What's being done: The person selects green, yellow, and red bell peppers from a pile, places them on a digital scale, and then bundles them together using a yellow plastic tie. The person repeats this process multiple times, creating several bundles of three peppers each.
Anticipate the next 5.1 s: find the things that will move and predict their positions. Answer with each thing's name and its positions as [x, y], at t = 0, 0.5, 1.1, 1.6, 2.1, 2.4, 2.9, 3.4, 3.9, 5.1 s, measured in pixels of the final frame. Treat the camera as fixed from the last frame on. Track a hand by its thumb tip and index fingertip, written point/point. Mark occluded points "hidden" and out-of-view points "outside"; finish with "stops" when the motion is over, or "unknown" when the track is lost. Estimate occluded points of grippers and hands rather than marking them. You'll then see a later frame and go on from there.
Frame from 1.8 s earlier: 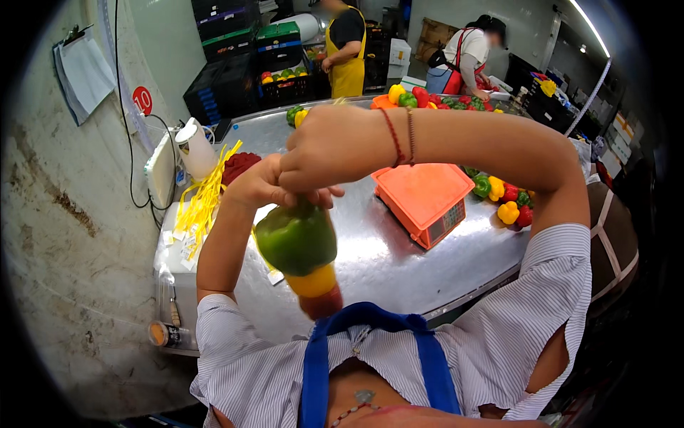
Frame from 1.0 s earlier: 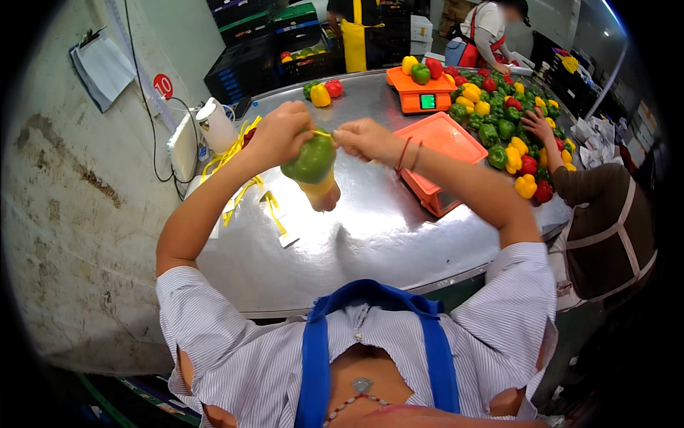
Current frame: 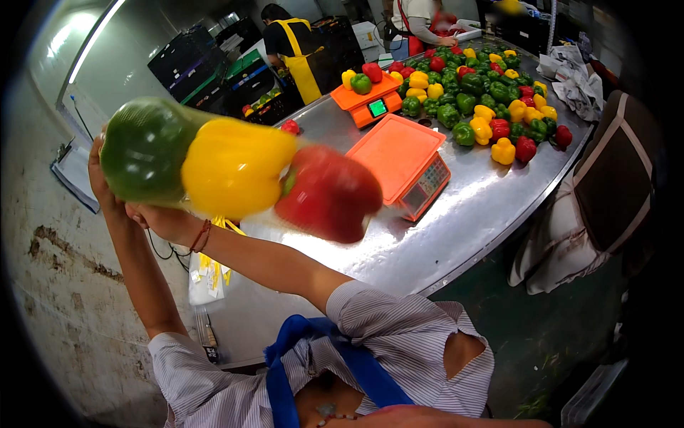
netted bundle of three bell peppers: [237, 169] [232, 281] [248, 248] [272, 247] [285, 255] [285, 252] [284, 248] [288, 247] [289, 244] [294, 246]
left hand: [106, 137]/[117, 128] [115, 187]/[122, 207] [188, 214]/[185, 218] [232, 236]/[231, 237] [254, 243]/[256, 239] [259, 241]/[260, 238] [265, 231]/[265, 230] [267, 229]/[267, 227] [269, 229]/[270, 228] [274, 222]/[272, 219]
right hand: [126, 201]/[133, 212] [154, 212]/[153, 200] [204, 201]/[204, 198] [247, 229]/[243, 226] [258, 238]/[262, 238] [258, 231]/[263, 238] [265, 218]/[264, 227] [263, 223]/[267, 230] [270, 216]/[269, 213] [279, 219]/[281, 212]

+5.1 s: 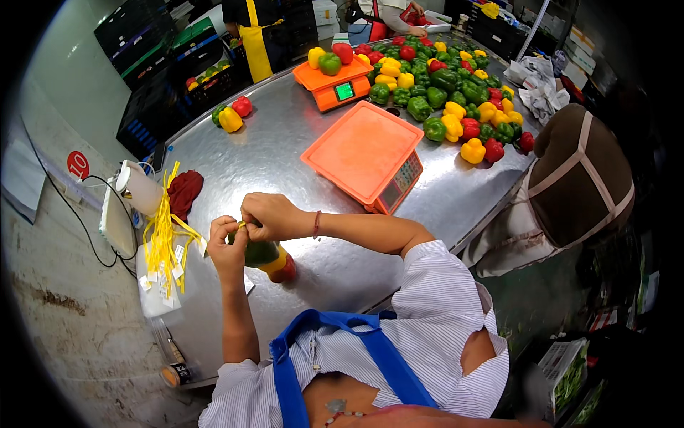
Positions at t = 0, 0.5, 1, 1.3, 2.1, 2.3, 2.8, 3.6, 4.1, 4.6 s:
netted bundle of three bell peppers: [270, 257] [266, 251] [269, 253] [270, 253] [267, 255] [264, 257] [258, 259] [251, 263] [254, 229] [205, 211]
left hand: [243, 229]/[241, 226] [240, 229]/[241, 227] [245, 221]/[244, 220] [247, 221]/[244, 220] [236, 227]/[237, 226] [232, 229]/[233, 228] [241, 229]/[240, 227] [241, 227]/[240, 224] [253, 230]/[251, 216] [202, 202]/[204, 204]
right hand: [251, 226]/[252, 218] [246, 221]/[246, 214] [253, 217]/[251, 214] [253, 218]/[252, 214] [249, 228]/[254, 223] [244, 227]/[251, 222] [246, 214]/[247, 215] [223, 202]/[224, 204] [233, 153]/[232, 157] [250, 216]/[248, 216]

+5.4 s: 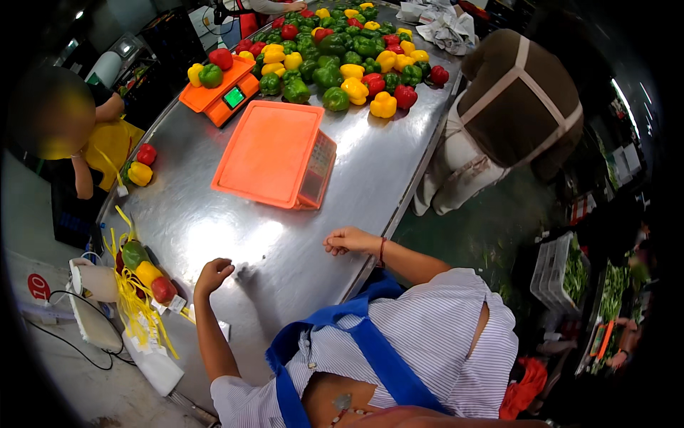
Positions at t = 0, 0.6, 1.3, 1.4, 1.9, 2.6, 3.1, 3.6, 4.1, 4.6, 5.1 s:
dark green bell pepper: [326, 77] [326, 77] [325, 92] [325, 94] [240, 157] [247, 166] [252, 155] stops
yellow bell pepper: [355, 91] [355, 91] [355, 91] [355, 91] [352, 96] [353, 92] [353, 74] [301, 110] [271, 124] [269, 130] [266, 125]
red bell pepper: [373, 83] [373, 83] [373, 83] [373, 83] [373, 83] [373, 83] [373, 83] [373, 83] [366, 93] [364, 95] [354, 79]
left hand: [232, 268]/[230, 263] [363, 203]/[357, 196] [335, 88]/[342, 45] [340, 87]/[342, 44] [249, 150]/[216, 146] [261, 172]/[223, 166] [259, 163]/[222, 154] [304, 126]/[287, 101] [271, 130]/[250, 116] [270, 145]/[249, 121] [244, 149]/[224, 139]
right hand: [328, 241]/[324, 246] [317, 95]/[318, 71] [334, 61]/[311, 65] [336, 59]/[312, 65] [361, 106]/[338, 88] [358, 102]/[344, 80] [356, 63]/[340, 81] [327, 111]/[317, 109] [375, 96]/[364, 81] [373, 103]/[358, 86] [362, 83]/[350, 66]

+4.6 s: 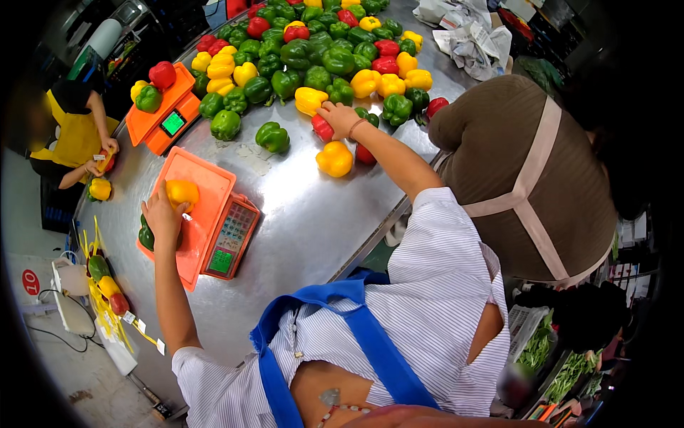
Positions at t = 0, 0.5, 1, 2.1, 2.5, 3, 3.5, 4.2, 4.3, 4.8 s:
dark green bell pepper: [151, 233] [151, 233] [151, 233] [151, 233] [151, 233] [151, 233] [151, 233] [138, 214] [139, 208] [97, 259]
yellow bell pepper: [181, 195] [170, 196] [170, 196] [170, 196] [170, 196] [170, 196] [170, 196] [170, 196] [171, 193] [125, 261]
red bell pepper: [324, 126] [291, 122] [206, 201] [186, 220] [189, 218] [189, 218] [192, 216] [182, 135] [179, 144] [117, 216]
left hand: [185, 207]/[163, 181] [147, 231]/[128, 221] [178, 299]/[171, 296] [200, 321]/[196, 317] [197, 330]/[195, 326] [149, 291]/[143, 281] [147, 212]/[151, 186] [156, 205]/[131, 216] [157, 196]/[132, 213] [112, 246]/[98, 268]
right hand: [333, 138]/[317, 114] [299, 132]/[291, 101] [213, 210]/[202, 180] [182, 224]/[174, 197] [269, 173]/[271, 168] [228, 224]/[214, 177] [210, 232]/[183, 184] [186, 137]/[188, 129] [181, 141]/[183, 134] [119, 229]/[123, 209]

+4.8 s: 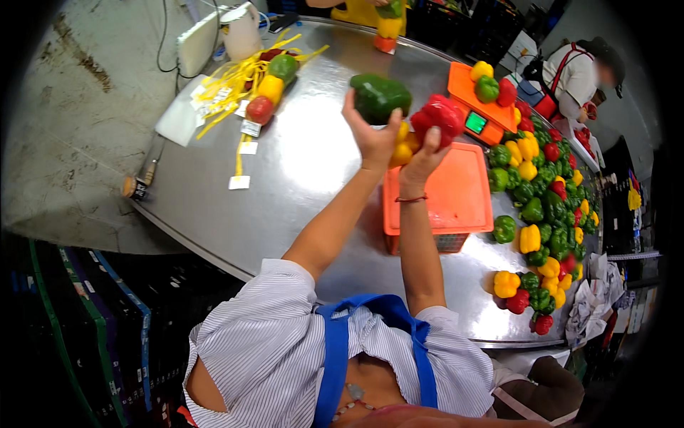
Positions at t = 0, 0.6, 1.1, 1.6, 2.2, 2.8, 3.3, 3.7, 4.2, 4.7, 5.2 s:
dark green bell pepper: [379, 97] [300, 144] [305, 145] stops
yellow bell pepper: [402, 146] [302, 180] [295, 177] stops
red bell pepper: [438, 121] [337, 161] [297, 217] [295, 216] [274, 204] [235, 234] stops
yellow mesh sleeve with white tag: hidden hidden [216, 115] [217, 117] [198, 121] [214, 201] [217, 214] [217, 214] [218, 220] [214, 234] [215, 242]
left hand: [395, 115]/[352, 94] [310, 155]/[290, 133] [305, 161]/[313, 133] [235, 116]/[234, 112] [189, 122]/[187, 124] [201, 172]/[212, 142] [221, 174]/[235, 155] [222, 170]/[233, 148] [204, 162]/[233, 151] [241, 193]/[238, 193] [249, 211]/[242, 211]
right hand: [433, 131]/[440, 123] [333, 164]/[349, 163] [293, 232]/[316, 204] [297, 230]/[317, 209] [288, 213]/[295, 196] [218, 208]/[225, 215] [226, 225]/[234, 225] [227, 230]/[232, 229] [232, 227]/[236, 227] [234, 210]/[245, 185] [239, 208]/[241, 204]

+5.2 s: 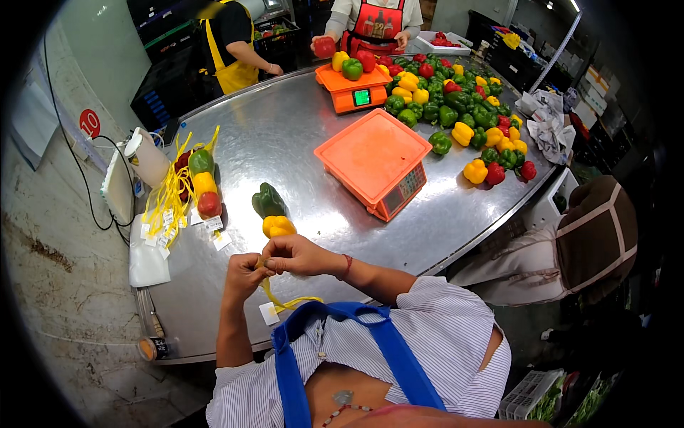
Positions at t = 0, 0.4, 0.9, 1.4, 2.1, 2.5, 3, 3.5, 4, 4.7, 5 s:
yellow mesh sleeve with white tag: [274, 297] [273, 290] [285, 277] [281, 256] [285, 254] [263, 270] [271, 261] [281, 257] [261, 264] [263, 261] [285, 259]
left hand: [273, 265]/[267, 272] [231, 254]/[240, 264] [258, 274]/[263, 276] [234, 265]/[257, 271] [251, 260]/[271, 269] [225, 235]/[235, 242] [256, 259]/[268, 265] [251, 261]/[262, 264] [234, 247]/[241, 249] [229, 252]/[241, 241] [262, 265]/[280, 270]
right hand: [267, 264]/[264, 263] [272, 258]/[272, 259] [281, 230]/[278, 242] [276, 217]/[270, 231] [277, 213]/[272, 228] [270, 265]/[272, 272] [278, 222]/[273, 229] [285, 220]/[279, 221] [280, 251]/[279, 260] [279, 260]/[276, 272] [294, 221]/[287, 224]

